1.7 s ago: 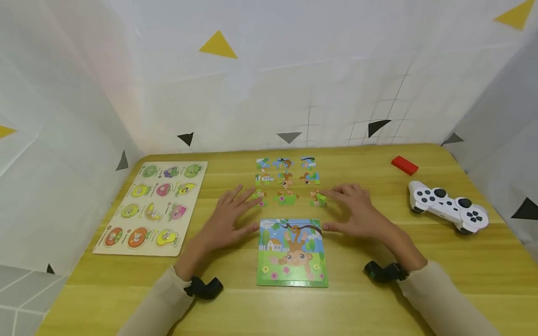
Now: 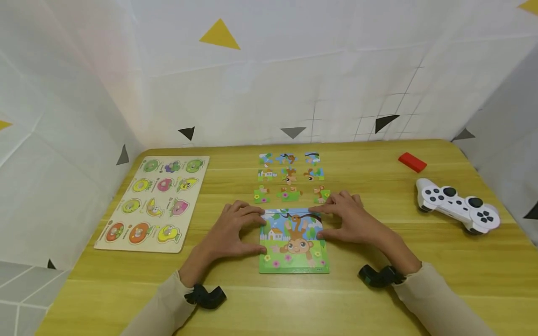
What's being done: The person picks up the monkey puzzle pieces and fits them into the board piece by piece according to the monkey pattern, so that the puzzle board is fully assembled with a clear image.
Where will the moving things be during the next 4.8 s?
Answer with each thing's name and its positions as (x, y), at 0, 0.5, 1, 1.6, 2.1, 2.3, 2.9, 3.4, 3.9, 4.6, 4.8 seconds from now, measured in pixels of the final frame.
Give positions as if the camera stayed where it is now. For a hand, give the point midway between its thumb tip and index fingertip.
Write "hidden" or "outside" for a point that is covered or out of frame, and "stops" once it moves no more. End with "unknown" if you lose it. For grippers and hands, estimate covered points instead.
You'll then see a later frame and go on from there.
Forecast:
puzzle piece with sky and leaves: (266, 159) (266, 159) (266, 159) (266, 159) (266, 159) (265, 158) (265, 155) (263, 155) (264, 153) (274, 167) (279, 174)
right hand: (319, 224) (313, 202) (294, 172) (279, 156) (273, 156) (272, 157) (271, 157) (269, 152) (270, 149) (282, 163) (287, 170)

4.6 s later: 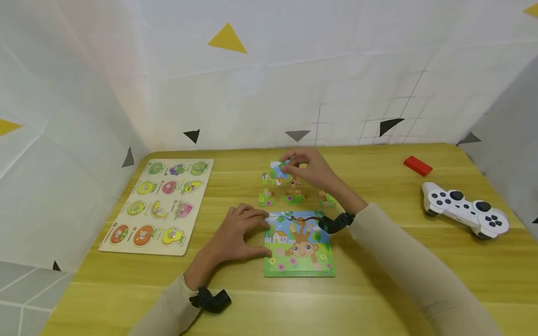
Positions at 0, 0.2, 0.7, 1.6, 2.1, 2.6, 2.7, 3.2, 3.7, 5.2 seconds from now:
puzzle piece with sky and leaves: (280, 170) (285, 177) (292, 194) (277, 221) stops
right hand: (287, 166) (292, 173) (299, 188) (289, 217) (287, 220) (287, 228) stops

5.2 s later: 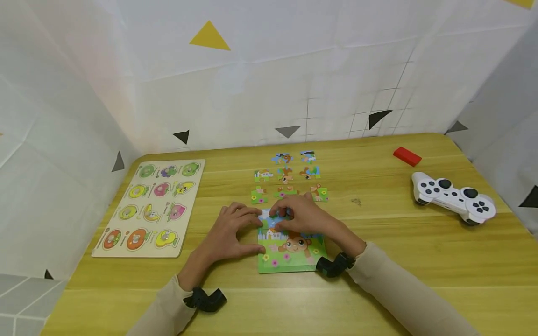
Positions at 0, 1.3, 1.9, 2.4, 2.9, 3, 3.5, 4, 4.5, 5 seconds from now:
right hand: (277, 223) (280, 216) (285, 206) (290, 194) (295, 177) (295, 174) (292, 161) (288, 157) (285, 157) (282, 156)

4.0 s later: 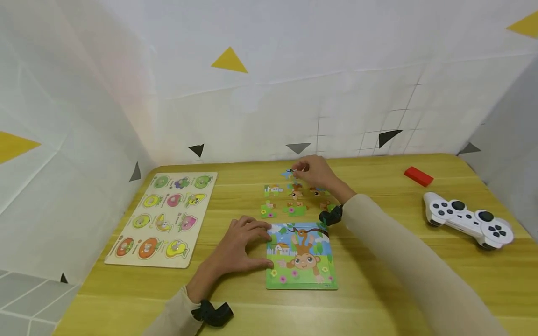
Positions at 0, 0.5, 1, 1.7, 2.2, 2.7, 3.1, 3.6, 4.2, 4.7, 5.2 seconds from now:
puzzle piece with monkey tail on branch: (291, 174) (291, 174) (289, 172) (290, 172) (291, 172) (291, 170) (291, 168) (293, 170) (295, 178) (300, 197) (301, 224)
right hand: (299, 172) (295, 172) (292, 171) (293, 172) (292, 172) (292, 171) (292, 166) (293, 167) (298, 171) (307, 194) (305, 220)

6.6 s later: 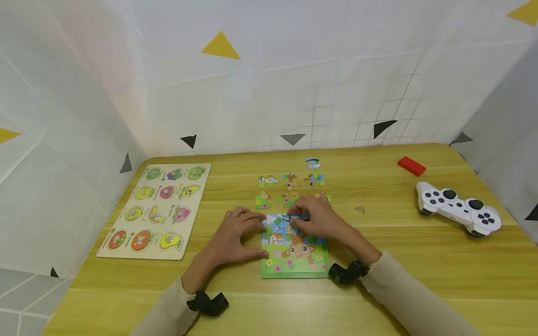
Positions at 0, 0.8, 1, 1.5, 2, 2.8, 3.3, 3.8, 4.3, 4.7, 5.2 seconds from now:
right hand: (295, 220) (293, 226) (292, 226) (294, 221) (297, 217) (313, 196) (325, 180) (326, 167) (317, 161) (317, 161) (322, 155)

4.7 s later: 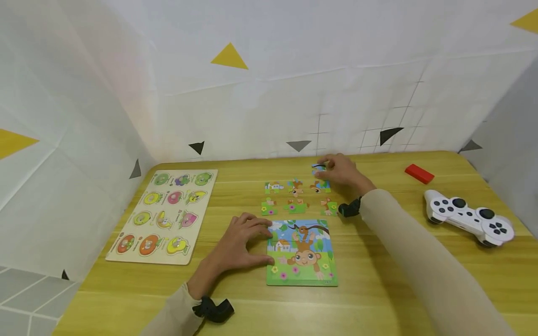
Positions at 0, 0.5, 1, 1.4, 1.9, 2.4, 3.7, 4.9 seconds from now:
puzzle piece with sky and dark branch: (319, 169) (324, 164) (328, 167) (326, 171) (318, 187) (314, 202) (320, 231) (321, 232)
right hand: (323, 168) (328, 162) (334, 162) (331, 168) (323, 183) (320, 197) (320, 230) (316, 236)

